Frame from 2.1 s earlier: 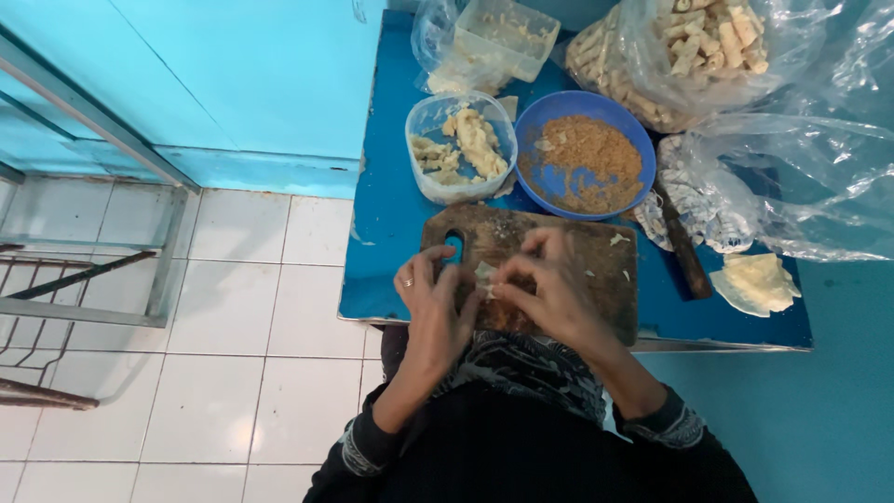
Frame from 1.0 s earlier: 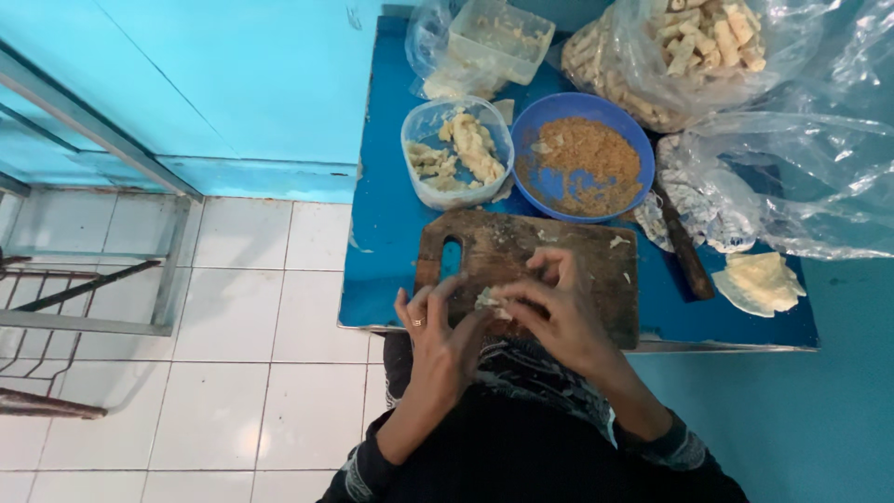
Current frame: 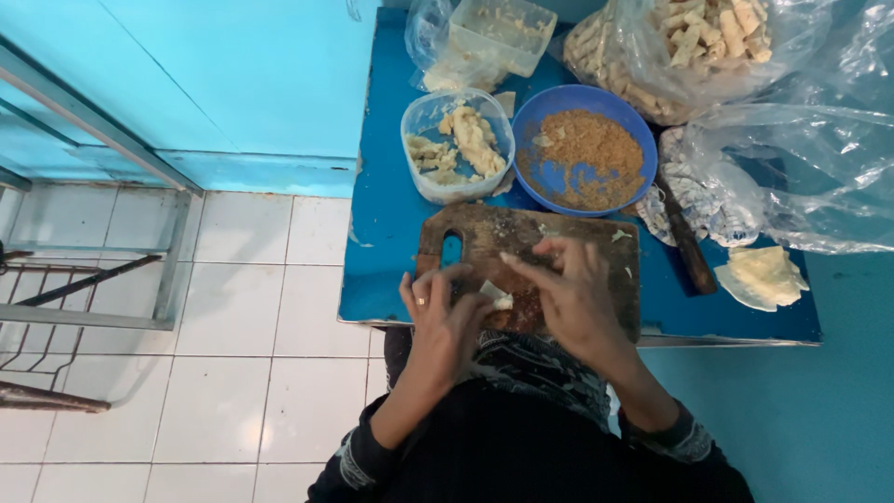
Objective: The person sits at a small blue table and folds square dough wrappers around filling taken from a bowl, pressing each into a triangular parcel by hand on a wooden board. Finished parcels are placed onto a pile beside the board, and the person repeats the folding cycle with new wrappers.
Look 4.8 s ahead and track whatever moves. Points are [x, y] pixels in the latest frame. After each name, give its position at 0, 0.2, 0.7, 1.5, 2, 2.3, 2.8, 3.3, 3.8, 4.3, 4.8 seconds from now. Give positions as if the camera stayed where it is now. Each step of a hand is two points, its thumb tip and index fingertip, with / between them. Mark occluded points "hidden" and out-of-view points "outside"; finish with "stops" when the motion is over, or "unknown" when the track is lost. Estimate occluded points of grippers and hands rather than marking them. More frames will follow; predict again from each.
small rolled dough wrapper: [496, 296] [494, 289] [491, 291] [485, 282] [490, 284] [583, 225] [890, 23] hidden hidden hidden hidden
stack of dough wrappers: [763, 275] [763, 275] [763, 275] [763, 275] [763, 275] [763, 275] [763, 275] [761, 262] [662, 259] [479, 277] [464, 276]
left hand: [485, 309]/[485, 299] [484, 304]/[485, 296] [487, 303]/[480, 294] [472, 284]/[478, 268] [467, 296]/[470, 275] [471, 290]/[468, 269] [450, 291]/[447, 269] [466, 291]/[465, 270] [511, 312]/[519, 291] [432, 263]/[479, 253] [423, 267]/[457, 250]
right hand: [537, 281]/[502, 256] [502, 320]/[497, 284] [502, 299]/[515, 255] [503, 292]/[498, 270] [497, 286]/[499, 241] [601, 234]/[617, 172] [815, 93]/outside [762, 281]/[791, 260] [689, 272]/[743, 247] [493, 333]/[496, 302] [484, 323]/[496, 294]

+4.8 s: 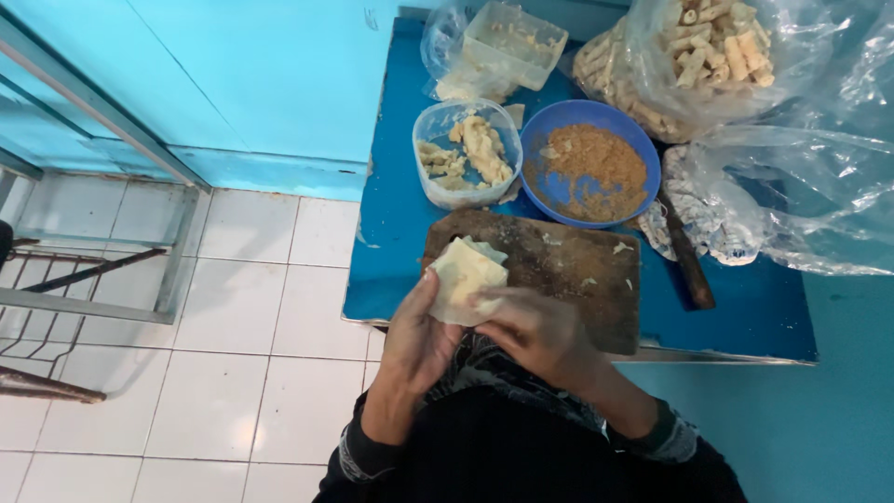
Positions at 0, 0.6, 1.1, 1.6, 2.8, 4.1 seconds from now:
stack of dough wrappers: [465, 279] [424, 269] [465, 275] [474, 283] [396, 263] [388, 267]
left hand: [426, 269]/[460, 255] [377, 266]/[421, 248] [424, 272]/[470, 263] [466, 295]/[469, 255] [393, 266]/[372, 230] [497, 301]/[495, 275]
right hand: [483, 326]/[495, 298] [507, 293]/[513, 255] [489, 293]/[512, 273] [507, 289]/[524, 258] [518, 293]/[519, 265] [509, 226]/[508, 201]

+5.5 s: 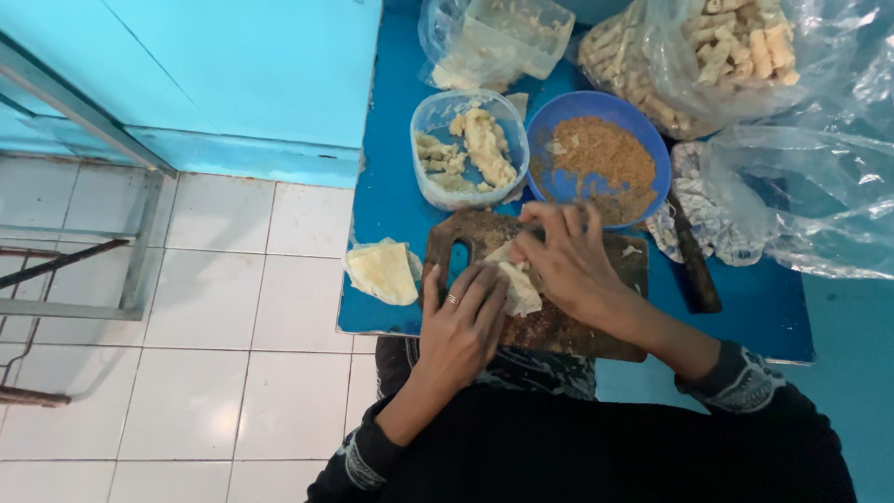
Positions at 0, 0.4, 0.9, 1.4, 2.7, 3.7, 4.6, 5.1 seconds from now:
thin dough wrapper: [514, 281] [514, 281] [514, 281] [514, 281] [514, 281] [503, 282] [511, 287] [519, 305]
left hand: [500, 308]/[502, 277] [509, 312]/[505, 282] [514, 314]/[509, 281] [513, 318]/[509, 286] [478, 304]/[468, 286] [488, 303]/[486, 292] [487, 297]/[486, 272] [491, 322]/[495, 296]
right hand: [526, 253]/[525, 252] [558, 268]/[515, 257] [555, 253]/[511, 238] [556, 213]/[519, 181] [642, 186]/[648, 157] [513, 302]/[514, 281] [526, 310]/[542, 282] [546, 331]/[548, 295]

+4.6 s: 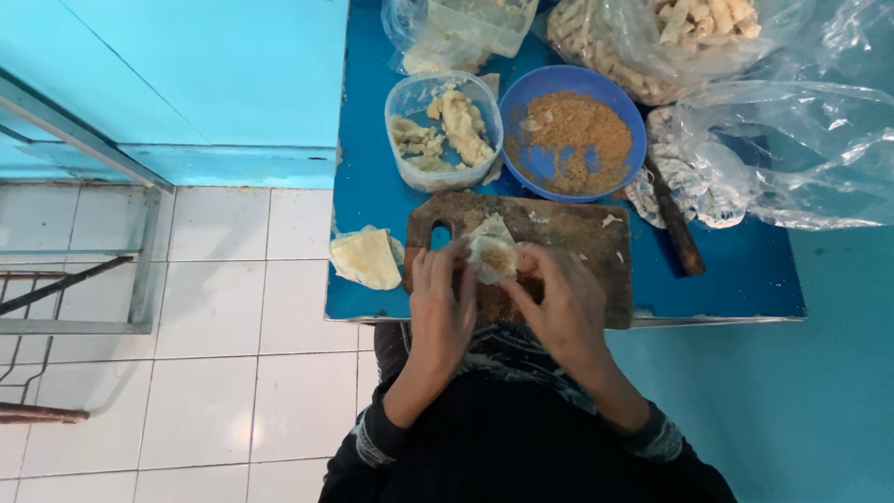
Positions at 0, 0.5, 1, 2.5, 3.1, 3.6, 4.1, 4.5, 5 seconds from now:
thin dough wrapper: [492, 257] [501, 275] [502, 274] [492, 252] [493, 246] [492, 238] [494, 242] [508, 261] outside
left hand: [468, 268]/[464, 243] [473, 291]/[473, 265] [475, 284]/[489, 253] [480, 273]/[481, 264] [487, 256]/[487, 251] [489, 259]/[493, 247] [474, 261]/[474, 230] [478, 262]/[472, 228] [483, 258]/[469, 235]
right hand: [508, 279]/[520, 249] [529, 298]/[529, 263] [521, 288]/[528, 256] [506, 272]/[508, 260] [505, 260]/[512, 249] [504, 259]/[511, 242] [501, 228]/[509, 217] [523, 263]/[524, 249] outside

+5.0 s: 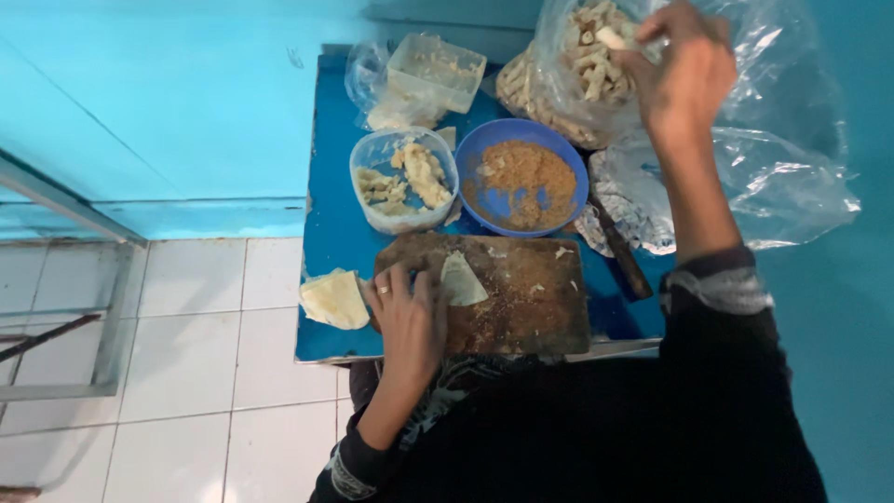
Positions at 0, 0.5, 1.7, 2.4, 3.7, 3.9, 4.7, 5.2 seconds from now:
left hand: [445, 295]/[431, 274] [431, 285]/[426, 267] [442, 285]/[441, 257] [432, 291]/[434, 261] [442, 288]/[442, 269] [439, 292]/[440, 280] [441, 280]/[440, 265] [443, 281]/[441, 268]
right hand: [628, 61]/[649, 38] [531, 217]/[534, 197] [477, 300]/[476, 283] [515, 224]/[519, 203] [472, 293]/[472, 276] [467, 295]/[466, 281] [455, 285]/[466, 271] [463, 287]/[470, 276]

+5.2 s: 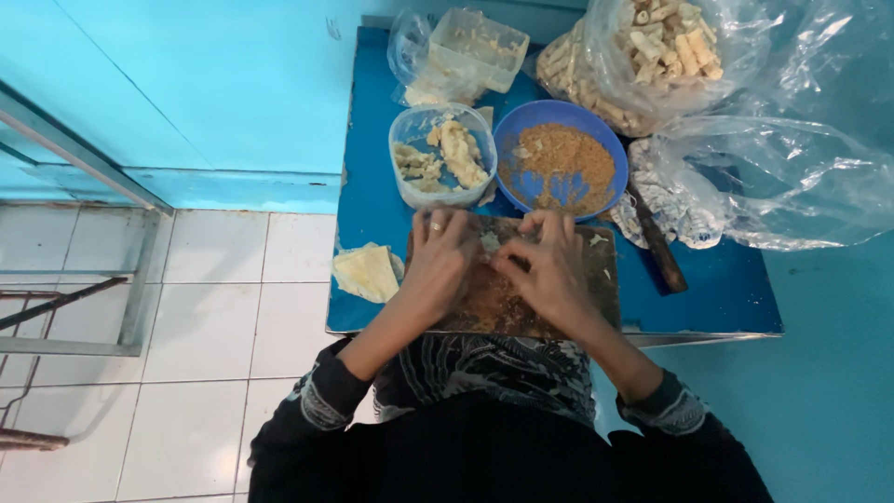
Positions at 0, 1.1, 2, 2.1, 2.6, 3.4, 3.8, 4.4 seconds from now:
thin dough wrapper: [489, 247] [494, 230] [491, 225] [489, 229] [524, 257] [535, 214] [506, 253] hidden
left hand: [476, 260]/[475, 247] [477, 251]/[478, 236] [478, 239]/[485, 218] [470, 242]/[481, 214] [460, 250]/[470, 209] [484, 265]/[466, 213] [502, 275]/[502, 251] [356, 267]/[338, 259]
right hand: [495, 268]/[503, 257] [504, 248]/[509, 237] [505, 233]/[502, 223] [501, 234]/[498, 222] [539, 257]/[543, 251] [546, 221]/[557, 168] [510, 279]/[517, 237] [625, 100]/[642, 55]

